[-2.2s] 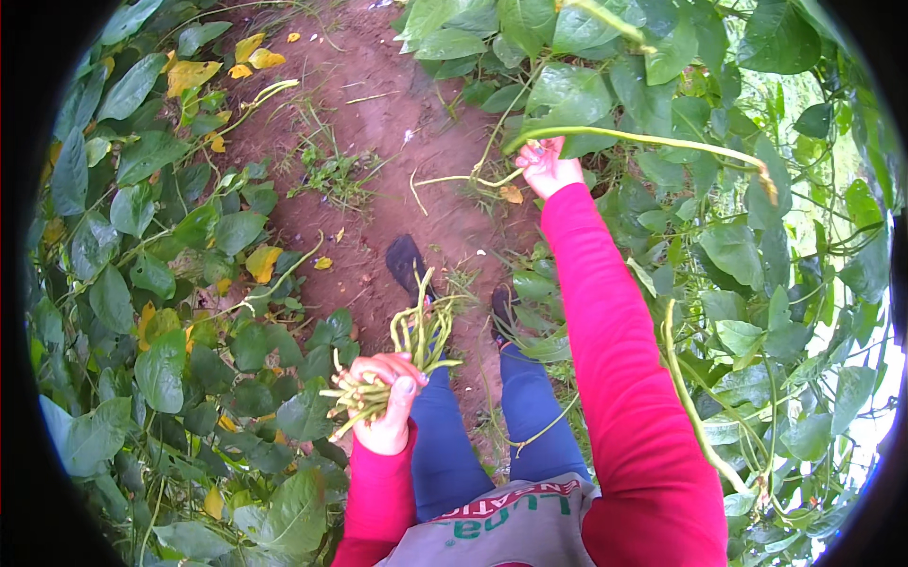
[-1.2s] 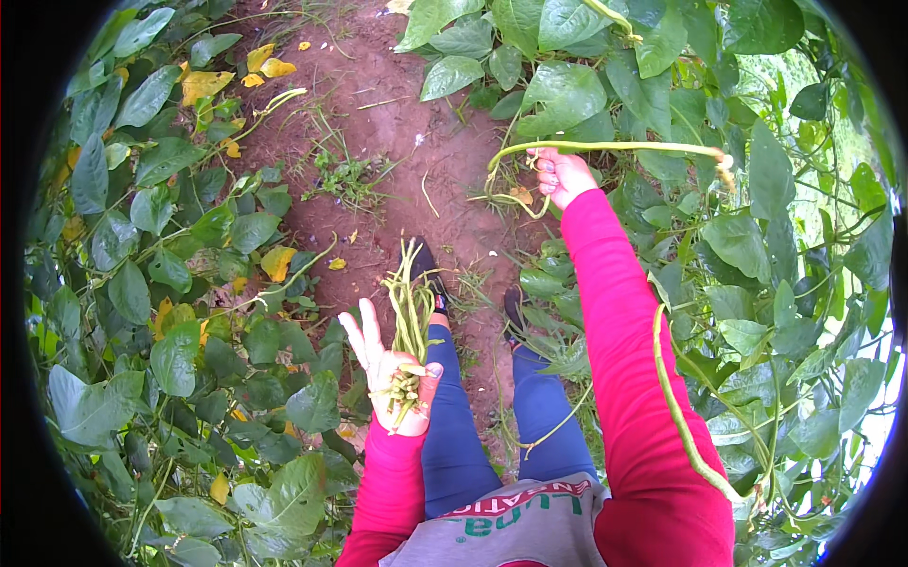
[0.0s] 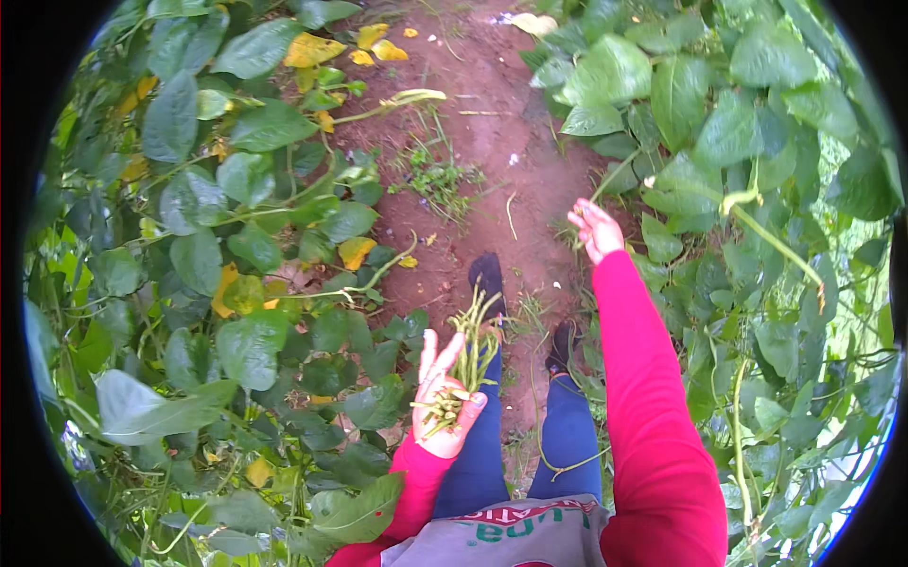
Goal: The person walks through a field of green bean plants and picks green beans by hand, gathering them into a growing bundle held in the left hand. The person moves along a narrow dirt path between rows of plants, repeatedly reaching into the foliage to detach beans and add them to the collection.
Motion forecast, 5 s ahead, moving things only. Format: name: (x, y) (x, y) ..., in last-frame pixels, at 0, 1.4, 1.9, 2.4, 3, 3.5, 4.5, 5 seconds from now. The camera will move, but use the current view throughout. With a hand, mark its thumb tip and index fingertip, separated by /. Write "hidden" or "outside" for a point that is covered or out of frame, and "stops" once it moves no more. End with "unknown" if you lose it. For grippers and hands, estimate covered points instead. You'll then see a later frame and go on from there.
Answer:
bundle of green beans: (460, 376) (331, 274) (136, 276) hidden hidden hidden hidden hidden
green bean pod: (579, 244) (622, 159) (578, 142) hidden hidden hidden hidden hidden
left hand: (482, 397)/(465, 400) (424, 344)/(371, 359) (240, 252)/(169, 190) unknown
right hand: (582, 208)/(577, 199) (635, 98)/(621, 102) (559, 50)/(564, 83) unknown

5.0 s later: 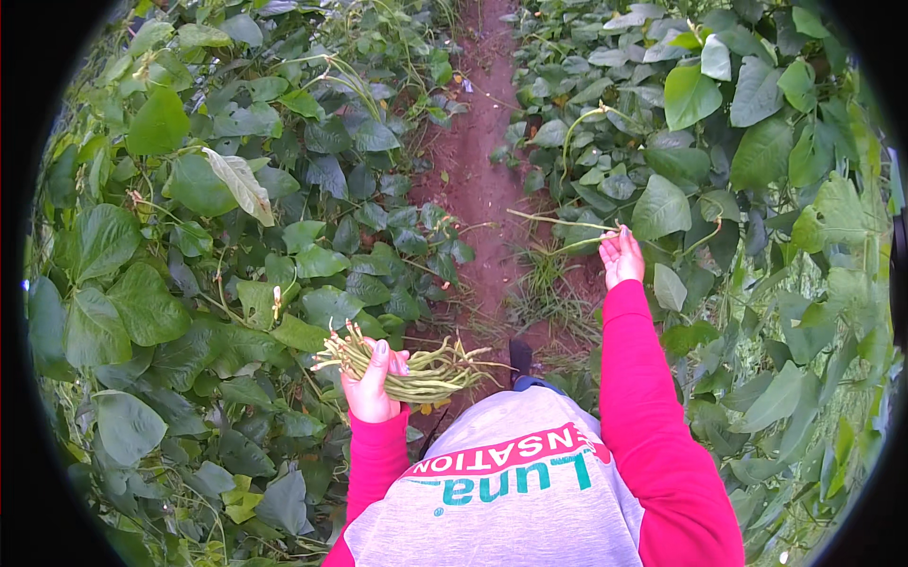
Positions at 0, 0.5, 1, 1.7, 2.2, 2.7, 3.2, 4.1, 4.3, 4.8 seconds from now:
bundle of green beans: (402, 371) (398, 370) (420, 335) (448, 201) (430, 89) (430, 70) (436, 59) (461, 30) (456, 18) (430, 26)
green bean pod: (582, 242) (585, 253) (587, 256) (599, 255) (582, 231) (565, 207) (448, 48) hidden hidden hidden
left hand: (381, 345)/(378, 348) (388, 341)/(387, 347) (424, 312)/(422, 306) (461, 182)/(462, 184) (439, 74)/(451, 78) (442, 63)/(450, 64) (457, 59)/(449, 41) (471, 28)/(468, 29) (455, 17)/(454, 18) (434, 25)/(423, 27)
right hand: (625, 230)/(619, 228) (620, 237)/(620, 232) (620, 216)/(618, 215) (639, 214)/(633, 205) (639, 223)/(634, 222) (579, 181)/(576, 186) (460, 33)/(451, 44) (491, 25)/(486, 27) (494, 16)/(488, 18) (400, 42)/(398, 39)

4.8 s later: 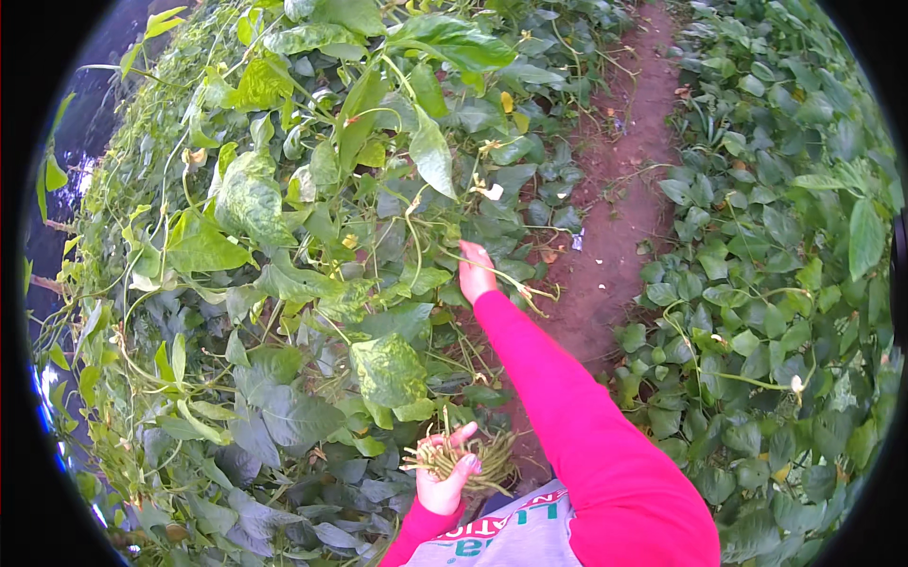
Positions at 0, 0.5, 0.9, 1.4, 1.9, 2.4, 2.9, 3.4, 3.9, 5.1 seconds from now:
bundle of green beans: (461, 458) (469, 453) (475, 450) (468, 457) (447, 452) (433, 436) (432, 441) (427, 437) (439, 437) (498, 375)
left hand: (469, 459)/(453, 439) (474, 454)/(461, 430) (481, 452)/(468, 428) (479, 461)/(465, 431) (458, 455)/(445, 424) (441, 439)/(429, 408) (440, 439)/(427, 407) (437, 435)/(430, 413) (441, 430)/(432, 399) (507, 382)/(521, 344)
right hand: (457, 260)/(456, 246) (424, 223)/(420, 220) (441, 205)/(433, 210) (435, 218)/(433, 212) (420, 220)/(428, 216) (412, 219)/(421, 212) (407, 228)/(405, 219) (420, 216)/(420, 216) (430, 201)/(428, 195) (651, 302)/(641, 315)

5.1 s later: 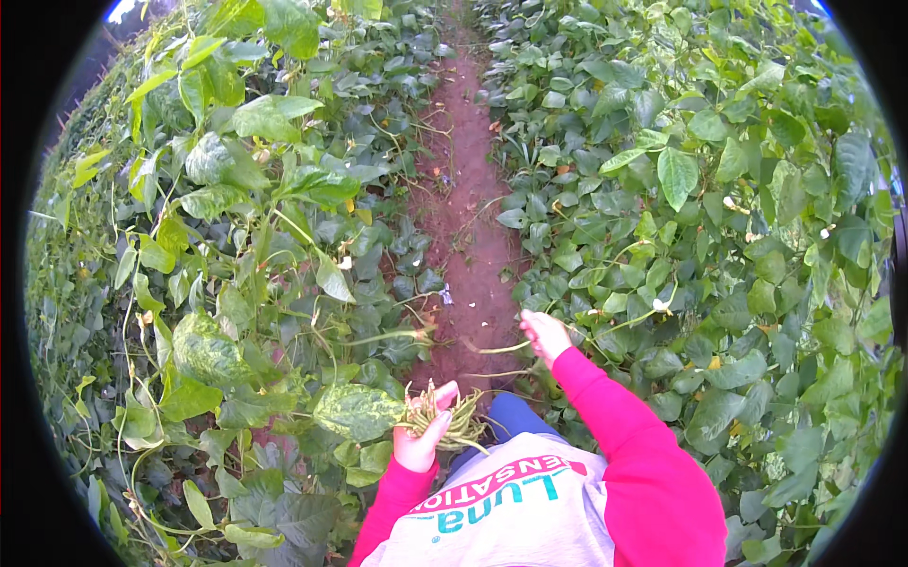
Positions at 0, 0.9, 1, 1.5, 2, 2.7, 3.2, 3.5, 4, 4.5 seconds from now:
bundle of green beans: (437, 417) (435, 254) (430, 252) (431, 257) (435, 297) (442, 319) (446, 300) (449, 288) (424, 286) (417, 247)
green bean pod: hidden hidden hidden hidden (444, 316) (428, 292) (477, 289) (443, 310) (433, 276) (421, 236)
left hand: (447, 418)/(442, 387) (447, 250)/(423, 239) (437, 250)/(425, 242) (432, 260)/(427, 256) (439, 300)/(430, 297) (442, 321)/(436, 319) (448, 302)/(441, 300) (450, 289)/(442, 286) (430, 287)/(425, 285) (421, 244)/(408, 240)
right hand: (526, 314)/(523, 327) (446, 190)/(445, 204) (467, 170)/(464, 183) (455, 258)/(456, 263) (434, 337)/(427, 341) (415, 320)/(417, 316) (444, 314)/(448, 316) (418, 305)/(415, 311) (398, 326)/(404, 330) (405, 234)/(399, 243)

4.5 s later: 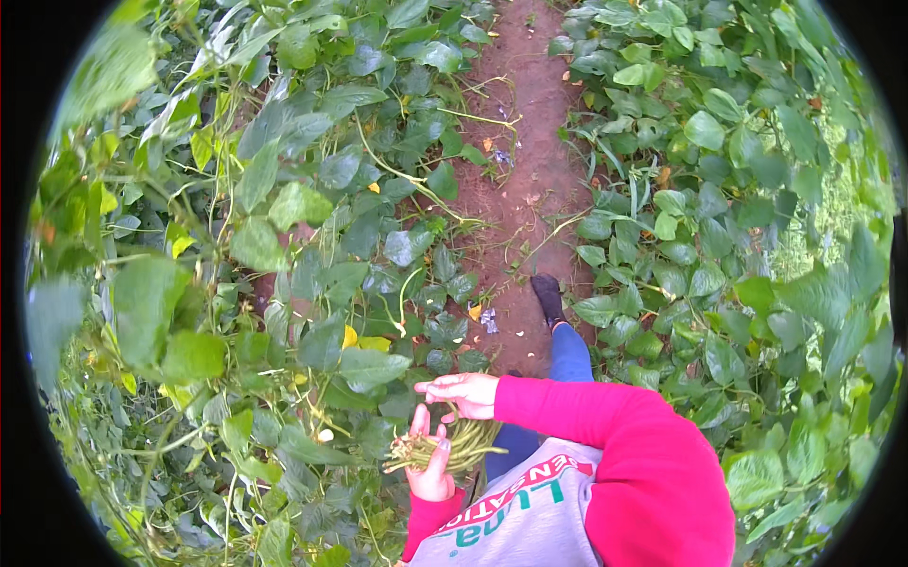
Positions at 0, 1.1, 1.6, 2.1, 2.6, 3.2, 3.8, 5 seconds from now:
bundle of green beans: (443, 447) (510, 325) (483, 295) (469, 280) (454, 269) (460, 228) (491, 207) (476, 206)
green bean pod: hidden (403, 218) (429, 201) hidden hidden hidden hidden hidden
left hand: (448, 445)/(431, 424) (512, 326)/(511, 324) (489, 290)/(454, 261) (478, 283)/(467, 273) (461, 279)/(456, 274) (467, 236)/(464, 233) (501, 211)/(495, 208) (488, 207)/(485, 208)
right hand: (429, 393)/(422, 400) (385, 202)/(372, 213) (385, 188)/(391, 194) (455, 215)/(444, 217) (406, 178)/(405, 179) (418, 140)/(410, 135) (415, 149)/(411, 152) (387, 144)/(381, 146)

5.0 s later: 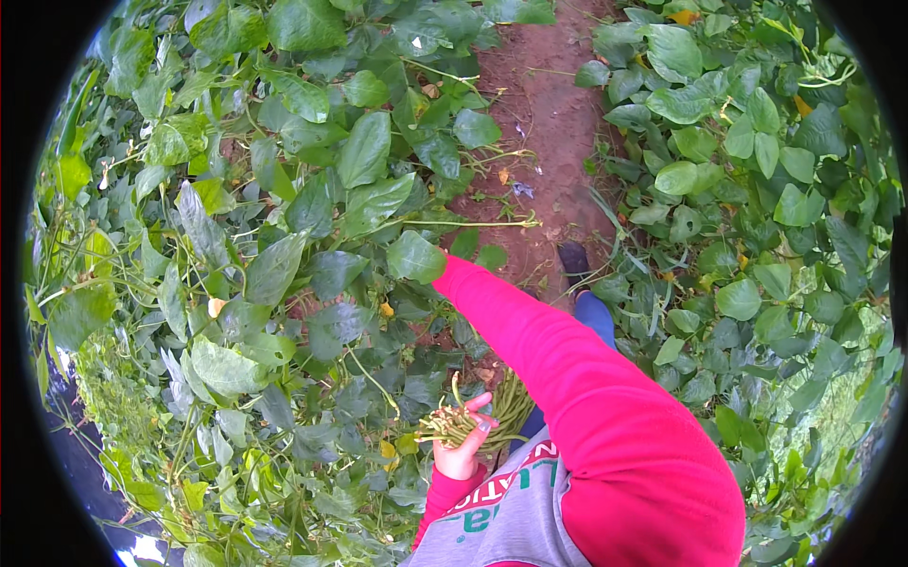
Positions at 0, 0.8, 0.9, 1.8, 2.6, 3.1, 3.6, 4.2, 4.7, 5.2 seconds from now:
bundle of green beans: (475, 422) (487, 415) (487, 413) (506, 353) (504, 333) (508, 340) (496, 367) (479, 399) (472, 411) (458, 371)
green bean pod: hidden hidden hidden hidden (514, 171) (517, 183) (470, 165) (460, 171) (491, 171) hidden
left hand: (485, 425)/(483, 423) (497, 419)/(494, 417) (497, 417)/(495, 415) (514, 367)/(511, 361) (515, 347)/(508, 336) (522, 351)/(514, 335) (515, 378)/(500, 345) (501, 407)/(485, 374) (496, 415)/(481, 382) (507, 381)/(422, 284)
right hand: (388, 275)/(381, 267) (388, 270)/(384, 266) (391, 275)/(387, 267) (477, 161)/(477, 158) (504, 163)/(501, 165) (476, 152)/(468, 153) (438, 115)/(429, 120) (428, 110)/(424, 117) (463, 101)/(455, 111) (555, 397)/(463, 282)

